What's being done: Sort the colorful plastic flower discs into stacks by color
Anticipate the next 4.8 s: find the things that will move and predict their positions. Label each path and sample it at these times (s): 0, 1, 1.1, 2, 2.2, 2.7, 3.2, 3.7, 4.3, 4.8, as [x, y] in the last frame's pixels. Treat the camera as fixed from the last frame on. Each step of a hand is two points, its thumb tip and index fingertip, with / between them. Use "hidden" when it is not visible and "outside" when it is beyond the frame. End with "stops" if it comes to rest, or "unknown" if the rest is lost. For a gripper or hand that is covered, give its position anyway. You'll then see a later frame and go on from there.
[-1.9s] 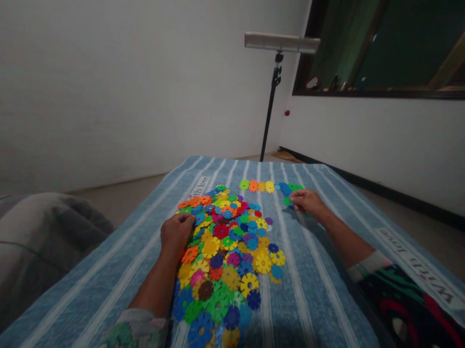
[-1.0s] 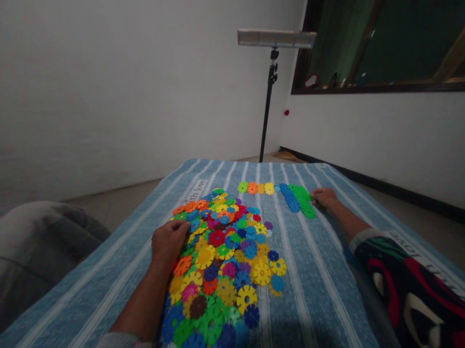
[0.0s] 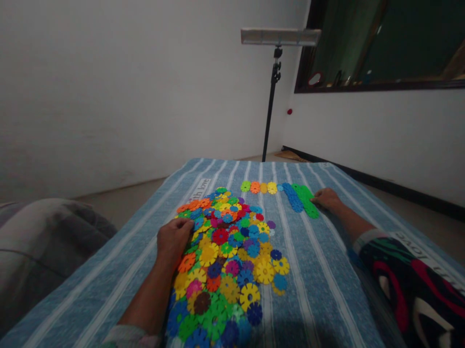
green flower disc: hidden [244, 224] [244, 224] [315, 200] [313, 200] [311, 199] [311, 200] [312, 202] hidden hidden
right hand: [311, 201]/[315, 204] [247, 229]/[250, 226] [248, 228]/[248, 226] [317, 198]/[320, 199] [315, 198]/[317, 200] [315, 199]/[316, 201] [314, 200]/[316, 203] [313, 202]/[317, 206] [302, 197]/[302, 201] [264, 232]/[269, 235]

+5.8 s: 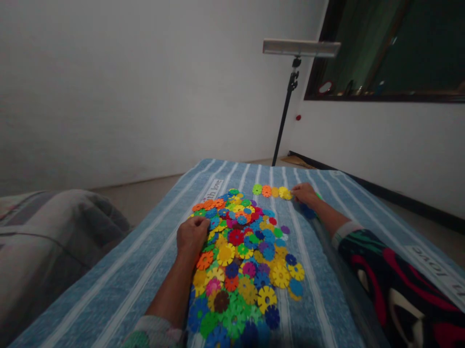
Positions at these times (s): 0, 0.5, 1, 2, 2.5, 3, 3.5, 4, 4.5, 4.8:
small dark yellow flower disc: hidden hidden hidden [266, 226] [274, 225] [280, 212] [276, 193] stops
right hand: [291, 193]/[290, 196] [291, 195]/[288, 196] [284, 200]/[284, 201] [272, 232]/[273, 230] [275, 222]/[279, 227] [278, 209]/[282, 214] [279, 193]/[278, 196] [276, 197]/[274, 200] [270, 216]/[265, 209] [267, 213]/[266, 218]

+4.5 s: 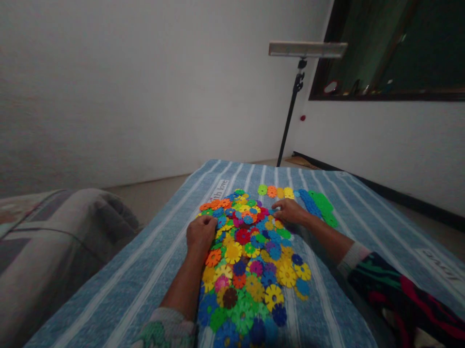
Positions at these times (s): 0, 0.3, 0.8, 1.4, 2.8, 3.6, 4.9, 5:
small light blue flower disc: [273, 212] [271, 211] [298, 192] [297, 193] [297, 194] hidden hidden hidden
small light blue flower disc: hidden hidden [254, 210] [254, 210] [253, 210] [298, 193] stops
right hand: [275, 215]/[270, 209] [273, 212]/[271, 218] [301, 193]/[299, 195] [300, 192]/[298, 194] [253, 214]/[255, 218] [300, 193]/[300, 195] [263, 214]/[261, 216] [256, 218]/[255, 217]

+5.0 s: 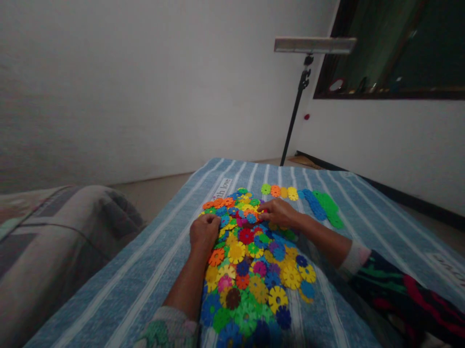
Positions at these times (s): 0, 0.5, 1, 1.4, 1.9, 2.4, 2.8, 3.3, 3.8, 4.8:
small light blue flower disc: [251, 218] [251, 218] [271, 197] [302, 193] [301, 193] [301, 192] [301, 193] [301, 194] [301, 195] hidden
small light blue flower disc: hidden hidden hidden hidden hidden hidden hidden hidden [253, 219] [290, 195]
right hand: [259, 217]/[258, 216] [251, 224]/[251, 219] [271, 200]/[272, 203] [306, 190]/[305, 192] [304, 194]/[301, 194] [304, 196]/[301, 193] [304, 198]/[301, 194] [293, 197]/[291, 196] [257, 222]/[255, 223] [292, 194]/[289, 198]

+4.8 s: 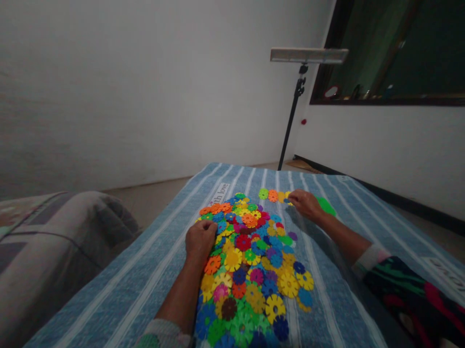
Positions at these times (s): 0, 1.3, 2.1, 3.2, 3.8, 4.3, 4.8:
small light blue flower disc: [288, 200] [299, 199] stops
right hand: [290, 199]/[287, 203] [303, 199]/[300, 203] [298, 256]/[295, 261] stops

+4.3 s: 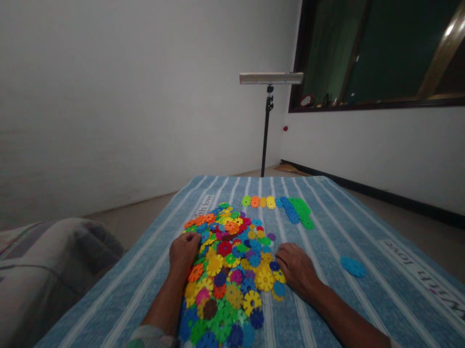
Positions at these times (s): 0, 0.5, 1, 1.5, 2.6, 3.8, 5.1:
left hand: [198, 236]/[200, 238] [197, 235]/[199, 238] [198, 235]/[200, 238] [198, 235]/[200, 238] [199, 235]/[202, 238] [206, 236]/[209, 239] [210, 236]/[213, 238]

